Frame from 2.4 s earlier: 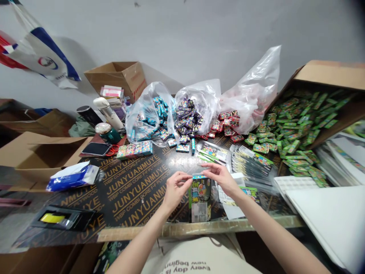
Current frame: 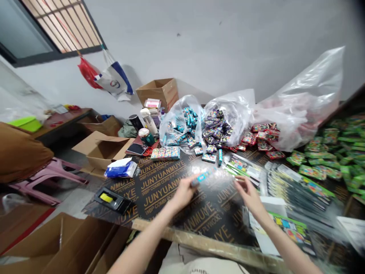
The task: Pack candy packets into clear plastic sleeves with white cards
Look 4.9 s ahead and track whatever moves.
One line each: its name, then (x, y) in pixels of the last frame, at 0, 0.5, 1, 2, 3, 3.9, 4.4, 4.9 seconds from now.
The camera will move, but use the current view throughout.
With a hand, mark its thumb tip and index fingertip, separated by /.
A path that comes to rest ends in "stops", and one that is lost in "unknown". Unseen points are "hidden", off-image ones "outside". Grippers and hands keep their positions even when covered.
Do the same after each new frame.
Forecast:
filled clear sleeve with printed card: (198, 180) (166, 150) stops
clear sleeve with printed card: (244, 167) (244, 167) (244, 165) (214, 203) (221, 190) (234, 215) (237, 217) (229, 211)
left hand: (198, 186)/(202, 176) (171, 156)/(171, 148) (191, 173)/(191, 167) (224, 203)/(227, 190) (217, 189)/(217, 188) (227, 192)/(227, 188) (230, 194)/(229, 195) (217, 188)/(217, 187)
right hand: (234, 185)/(233, 180) (210, 202)/(207, 188) (240, 173)/(234, 167) (222, 202)/(220, 190) (222, 201)/(221, 199) (239, 190)/(236, 186) (238, 192)/(236, 193) (237, 179)/(237, 165)

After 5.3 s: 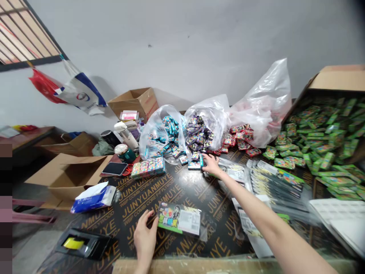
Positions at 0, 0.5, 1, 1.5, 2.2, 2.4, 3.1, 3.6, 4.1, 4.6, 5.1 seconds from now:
clear sleeve with printed card: (181, 220) (177, 223) (176, 225) (176, 225) (178, 223) (179, 218) (176, 211) (174, 215) (174, 220) (174, 220) (177, 218)
teal candy packet: (201, 161) (199, 162) (202, 200) (206, 206) (209, 212) (208, 212) hidden hidden hidden hidden hidden
purple candy packet: hidden hidden hidden hidden hidden hidden hidden (202, 155) (193, 194) (202, 204) (210, 207)
left hand: (158, 213)/(154, 209) (196, 216)/(192, 198) (199, 201)/(199, 196) (202, 212)/(196, 197) (189, 243)/(193, 206) (189, 232)/(187, 198) (184, 224)/(183, 192) (186, 209)/(179, 190) (189, 187)/(191, 190) (198, 202)/(201, 203) (190, 235)/(191, 199)
right hand: (203, 168)/(201, 155) (198, 170)/(195, 153) (201, 220)/(199, 185) (206, 225)/(203, 193) (214, 227)/(208, 201) (212, 227)/(206, 201) (197, 174)/(198, 164) (198, 158)/(197, 155) (202, 211)/(203, 180) (205, 221)/(203, 183) (213, 220)/(206, 193)

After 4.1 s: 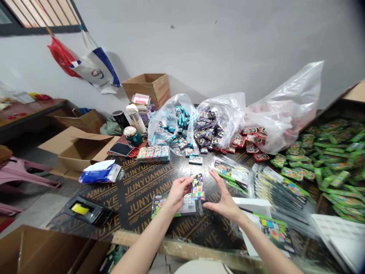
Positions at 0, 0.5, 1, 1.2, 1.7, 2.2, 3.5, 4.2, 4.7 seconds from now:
clear sleeve with printed card: (176, 205) (176, 205) (179, 206) (185, 207) (197, 198) (196, 200) (193, 213) (189, 211) (181, 216)
purple candy packet: (198, 186) (206, 198) (212, 201) (207, 208) hidden hidden hidden hidden hidden
red candy packet: hidden hidden hidden hidden hidden (239, 139) (217, 188) hidden hidden
small bunch of red candy packets: hidden hidden hidden hidden hidden (233, 142) (207, 172) stops
left hand: (195, 180)/(196, 182) (203, 195)/(205, 196) (188, 224)/(193, 191) (189, 220)/(193, 188) (197, 210)/(200, 182) (196, 212)/(198, 193) (204, 208)/(200, 186) (198, 226)/(192, 186) unknown
right hand: (204, 204)/(210, 175) (207, 213)/(210, 178) (213, 214)/(210, 188) (209, 223)/(206, 190) (225, 168)/(226, 159) (235, 140)/(235, 142) (215, 199)/(215, 179) (217, 203)/(216, 188) (211, 196)/(213, 187)

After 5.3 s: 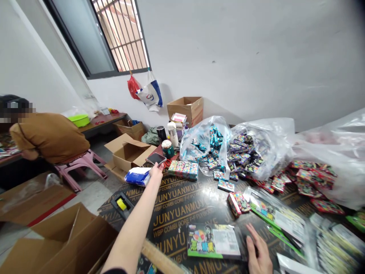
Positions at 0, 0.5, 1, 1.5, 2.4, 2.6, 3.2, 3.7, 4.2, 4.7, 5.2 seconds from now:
smartphone: (156, 159) (206, 190) (219, 198) (222, 219) (219, 213) (219, 214) (229, 225) (231, 226) (231, 226) (228, 230) (228, 230)
left hand: (156, 161)/(157, 161) (214, 222)/(214, 221) (229, 234)/(230, 229) (223, 223)/(232, 222) (219, 217)/(228, 217) (219, 218)/(229, 216) (236, 245)/(238, 225) outside/(243, 227) (244, 270)/(240, 223) (233, 229)/(240, 225) (234, 230)/(238, 227)
right hand: (249, 239)/(247, 226) (220, 211)/(221, 200) unknown

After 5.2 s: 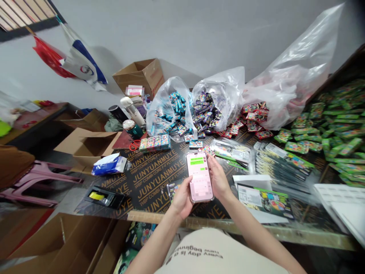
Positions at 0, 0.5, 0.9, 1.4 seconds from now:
left hand: (194, 176)/(199, 172) (194, 181)/(202, 174) (202, 206)/(201, 174) (203, 203)/(199, 175)

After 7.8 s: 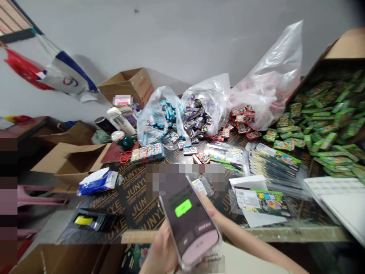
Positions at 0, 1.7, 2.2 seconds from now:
smartphone: (188, 221) (118, 164) hidden

